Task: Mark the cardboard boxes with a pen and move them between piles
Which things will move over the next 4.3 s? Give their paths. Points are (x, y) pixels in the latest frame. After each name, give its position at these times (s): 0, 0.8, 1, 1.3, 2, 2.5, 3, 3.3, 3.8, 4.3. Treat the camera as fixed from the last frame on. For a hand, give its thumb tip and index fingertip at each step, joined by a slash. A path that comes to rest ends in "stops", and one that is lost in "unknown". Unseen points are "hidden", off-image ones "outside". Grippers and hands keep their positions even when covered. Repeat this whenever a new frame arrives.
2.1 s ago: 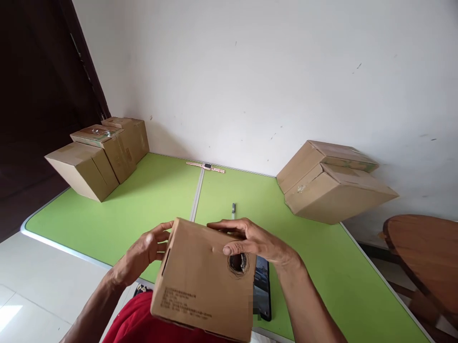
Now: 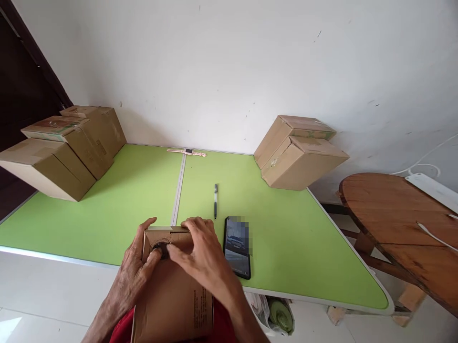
flat cardboard box with white label: (174, 291) (173, 280) (171, 285) (172, 284) (177, 277) (177, 277) (187, 275) (188, 252) (190, 251) (205, 228)
pen with black grip: (215, 201) (202, 217) (190, 237) (191, 240) (219, 182) (205, 201) (200, 199) stops
left hand: (157, 241)/(154, 220) (162, 259)/(146, 218) (162, 260)/(146, 217) (163, 259)/(146, 218) (160, 254)/(146, 220) (162, 250)/(148, 220) (144, 233)/(153, 213) (148, 236)/(154, 204) (144, 222)/(162, 215) (167, 225)/(167, 205)
right hand: (175, 240)/(182, 226) (185, 214)/(185, 217) (165, 237)/(163, 238) (166, 240)/(163, 240) (199, 183)/(196, 193) (202, 209)/(207, 212) (207, 259)/(216, 236) (215, 225)/(211, 210) (220, 224)/(210, 219) (237, 219)/(225, 205)

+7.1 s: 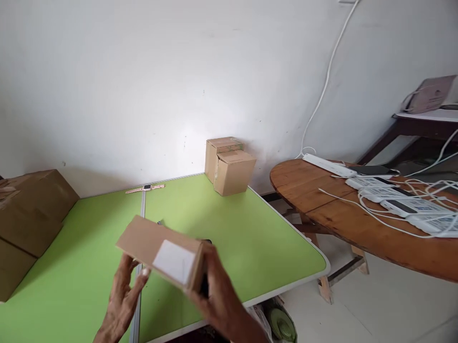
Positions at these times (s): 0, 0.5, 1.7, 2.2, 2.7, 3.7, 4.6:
flat cardboard box with white label: (163, 252) (257, 190) hidden hidden (214, 193) stops
plain cube-shaped cardboard box: (13, 269) (13, 269) (13, 269) (101, 255) (146, 262) (176, 253) (152, 265)
left hand: (144, 263)/(138, 241) (247, 214)/(230, 192) outside (15, 284)/(40, 277) (61, 302)/(95, 276) (97, 298)/(98, 266) (69, 284)/(92, 260)
right hand: (185, 290)/(193, 241) (260, 197)/(259, 187) (68, 311)/(77, 304) (54, 279)/(79, 243) (121, 310)/(143, 244) (169, 273)/(165, 258) (136, 288)/(142, 261)

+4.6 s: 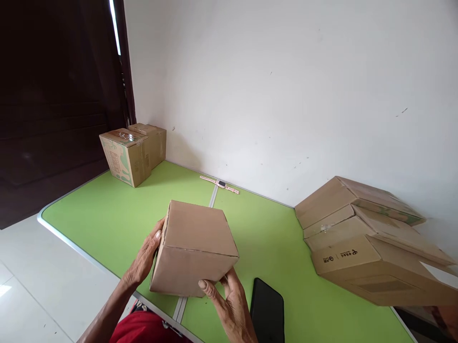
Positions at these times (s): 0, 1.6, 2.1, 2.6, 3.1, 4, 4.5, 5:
plain cube-shaped cardboard box: (193, 250) (178, 288) (212, 247) (203, 279) (222, 265) (213, 307) (204, 316) (221, 327)
right hand: (204, 280)/(207, 254) (242, 277)/(251, 243) (223, 264)/(213, 246) (230, 284)/(227, 254) (194, 309)/(255, 295) (229, 312)/(248, 294) (276, 317)/(280, 285) (232, 248)/(237, 263)

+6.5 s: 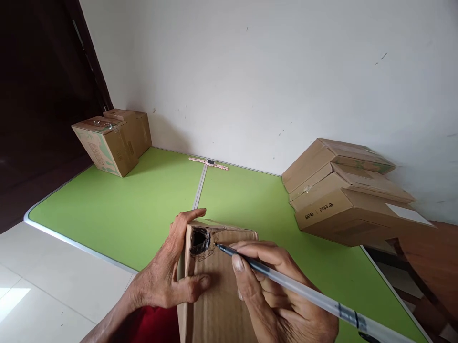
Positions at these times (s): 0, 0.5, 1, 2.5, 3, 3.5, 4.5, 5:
plain cube-shaped cardboard box: (217, 284) (213, 279) (215, 277) hidden hidden (214, 291) (220, 289) (276, 309)
pen with black grip: (301, 289) (240, 213) (237, 218) stops
black smartphone: (259, 274) (259, 274) (253, 273) hidden hidden (327, 320) (259, 265) (258, 264)
left hand: (204, 277)/(203, 213) (195, 269)/(192, 218) (197, 265)/(193, 218) unknown
right hand: (236, 258)/(233, 253) (239, 221)/(247, 235) (248, 259)/(261, 263) unknown

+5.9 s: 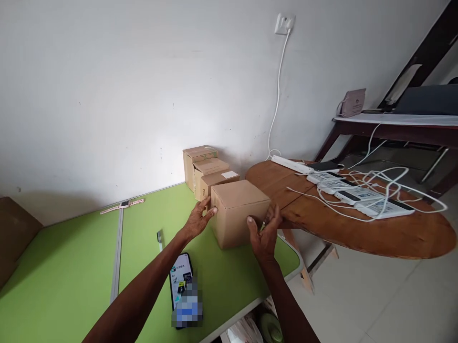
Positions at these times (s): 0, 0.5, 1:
plain cube-shaped cardboard box: (240, 213) (235, 197) hidden
left hand: (221, 207)/(215, 200) (233, 222)/(215, 210) (80, 265)/(85, 254)
right hand: (248, 217)/(276, 202) (230, 227)/(244, 216) (96, 311)/(103, 304)

